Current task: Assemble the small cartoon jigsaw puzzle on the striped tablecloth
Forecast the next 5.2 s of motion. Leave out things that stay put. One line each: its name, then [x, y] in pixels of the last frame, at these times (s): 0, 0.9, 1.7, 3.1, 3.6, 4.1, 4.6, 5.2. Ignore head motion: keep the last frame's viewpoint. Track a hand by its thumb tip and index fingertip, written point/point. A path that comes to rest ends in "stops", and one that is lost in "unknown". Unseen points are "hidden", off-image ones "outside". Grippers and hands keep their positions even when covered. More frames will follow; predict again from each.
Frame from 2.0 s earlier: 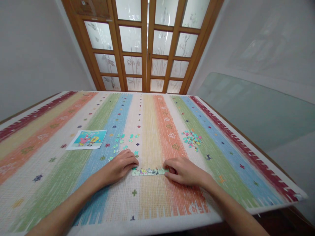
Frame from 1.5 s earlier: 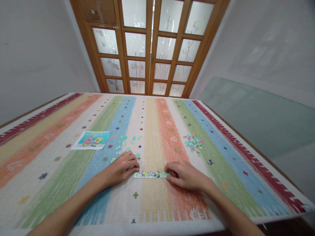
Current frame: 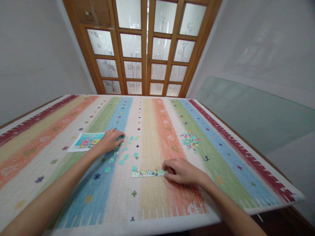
turquoise puzzle piece: [122, 137] [123, 137] [123, 135] [166, 168] stops
left hand: [123, 140]/[125, 137] [123, 139]/[125, 139] [125, 138]/[123, 138] [151, 163]/[152, 165] [135, 175]/[137, 168] [135, 176]/[136, 169] stops
right hand: [168, 176]/[165, 174] [168, 176]/[165, 174] [166, 175]/[164, 173] [164, 166]/[165, 165] [166, 166]/[165, 166] [167, 166]/[166, 166] [167, 167]/[167, 167] [169, 169]/[168, 167]

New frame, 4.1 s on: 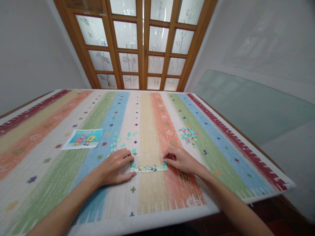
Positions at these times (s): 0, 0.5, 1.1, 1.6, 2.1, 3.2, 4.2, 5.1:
left hand: [133, 172]/[134, 165] [135, 172]/[133, 166] [135, 171]/[133, 167] [134, 171]/[133, 166] [134, 172]/[133, 167] [123, 151]/[123, 151] [118, 159]/[120, 157] [119, 160]/[122, 160]
right hand: [165, 161]/[165, 161] [166, 162]/[165, 162] [167, 164]/[166, 162] [167, 173]/[167, 163] [168, 171]/[166, 163] stops

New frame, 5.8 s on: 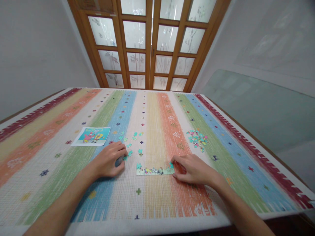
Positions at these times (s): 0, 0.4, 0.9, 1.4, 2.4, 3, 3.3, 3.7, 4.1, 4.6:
left hand: [123, 161]/[127, 160] [121, 160]/[126, 159] [126, 154]/[130, 155] [138, 167]/[143, 158] [137, 167]/[143, 157] [136, 164]/[143, 154] [136, 163]/[141, 155] [134, 160]/[137, 153] [136, 160]/[140, 152] [130, 155]/[133, 150]

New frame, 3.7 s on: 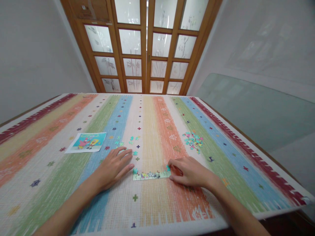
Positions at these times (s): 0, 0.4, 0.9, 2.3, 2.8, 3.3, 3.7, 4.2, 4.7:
turquoise puzzle piece: [132, 138] [132, 138] [132, 138] [132, 138] [132, 138] [132, 138] [132, 137] [131, 136] [133, 147]
left hand: [130, 165]/[134, 158] [132, 165]/[136, 156] [126, 160]/[130, 155] [114, 147]/[116, 145] [129, 152]/[131, 146] [132, 139]/[131, 140] [132, 137]/[131, 140] [130, 137]/[131, 138] [130, 151]/[133, 151]

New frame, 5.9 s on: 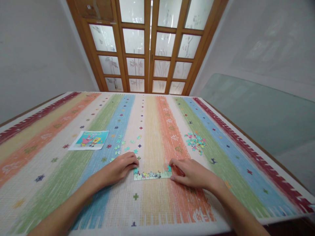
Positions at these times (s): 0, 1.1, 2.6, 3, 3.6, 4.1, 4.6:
left hand: [135, 165]/[138, 170] [138, 165]/[136, 165] [139, 165]/[136, 166] [141, 184]/[137, 166] [138, 180]/[138, 167] [139, 176]/[134, 177] [139, 174]/[133, 179]

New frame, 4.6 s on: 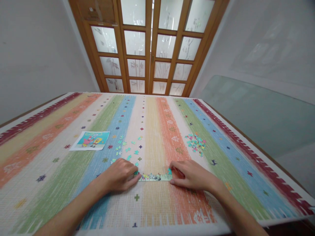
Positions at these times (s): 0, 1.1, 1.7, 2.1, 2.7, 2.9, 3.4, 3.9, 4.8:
left hand: [140, 175]/[133, 179] [110, 142]/[117, 139] [113, 144]/[118, 145] [114, 146]/[119, 145] [115, 145]/[120, 144] [116, 145]/[119, 145] [116, 146]/[119, 144] [114, 145]/[120, 144] [114, 145]/[115, 147]
right hand: [173, 182]/[172, 174] [174, 179]/[173, 175] [174, 181]/[173, 174] [174, 182]/[172, 174] [174, 182]/[173, 175] [173, 182]/[174, 175] [173, 181]/[173, 174] [174, 181]/[173, 174] [174, 180]/[182, 180]

